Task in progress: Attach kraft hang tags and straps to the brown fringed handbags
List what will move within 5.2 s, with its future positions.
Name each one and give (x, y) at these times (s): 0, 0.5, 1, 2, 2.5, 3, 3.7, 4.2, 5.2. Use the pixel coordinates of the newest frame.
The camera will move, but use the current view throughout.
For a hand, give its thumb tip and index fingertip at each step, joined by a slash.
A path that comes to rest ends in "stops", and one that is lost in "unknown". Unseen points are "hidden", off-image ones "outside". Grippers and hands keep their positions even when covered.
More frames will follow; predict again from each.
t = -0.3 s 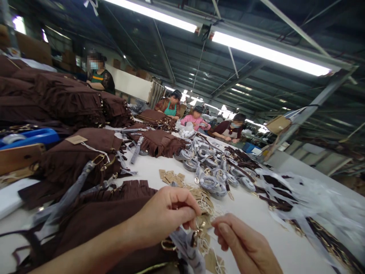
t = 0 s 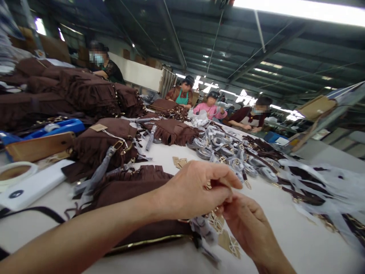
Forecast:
brown fringed handbag: (137, 207) (142, 211) (140, 211) (136, 205) (141, 200) (136, 195) (136, 196) (135, 192) (145, 188)
coiled plastic-wrapped strap with gold clasps: (205, 228) (214, 258) (193, 252) (164, 245) (140, 242) (135, 230) (128, 230) (134, 221) (141, 216)
left hand: (223, 193)/(239, 199) (141, 252)/(160, 220) (138, 195)/(140, 203) (104, 234)/(121, 239) (117, 203)/(126, 203) (115, 203)/(118, 205) (114, 217)/(120, 213) (106, 202)/(118, 207) (132, 201)/(129, 215)
right hand: (230, 200)/(216, 213) (294, 234)/(288, 254) unknown

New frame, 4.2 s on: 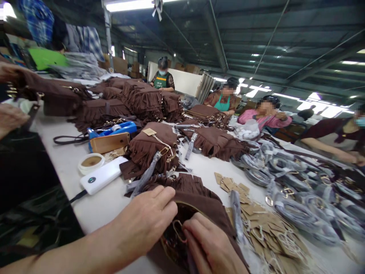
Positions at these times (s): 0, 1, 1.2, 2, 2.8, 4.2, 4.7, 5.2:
brown fringed handbag: (191, 215) (200, 214) (198, 214) (195, 213) (198, 215) (196, 217) (201, 224) (196, 219)
coiled plastic-wrapped strap with gold clasps: (187, 251) (198, 251) (199, 259) (193, 259) (193, 260) (191, 268) (195, 260) (198, 254)
left hand: (159, 214)/(169, 224) (189, 228)/(184, 243) (196, 240)/(194, 257) (197, 236)/(187, 251) (192, 236)/(186, 241) (184, 229)/(185, 246) (174, 225)/(188, 215) (194, 223)/(199, 225)
right hand: (187, 234)/(181, 242) (209, 222)/(197, 228) (208, 224)/(199, 234) (193, 227)/(189, 233) (199, 228)/(189, 225) (190, 232)/(188, 242) unknown

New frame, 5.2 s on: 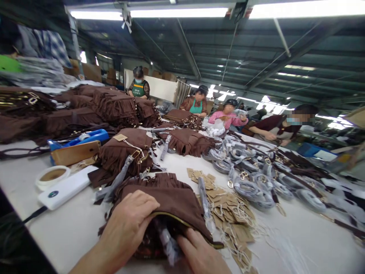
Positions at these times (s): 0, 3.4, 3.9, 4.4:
brown fringed handbag: (163, 209) (141, 248) (144, 227) (148, 204)
left hand: (155, 210)/(161, 212) outside/(58, 272) unknown

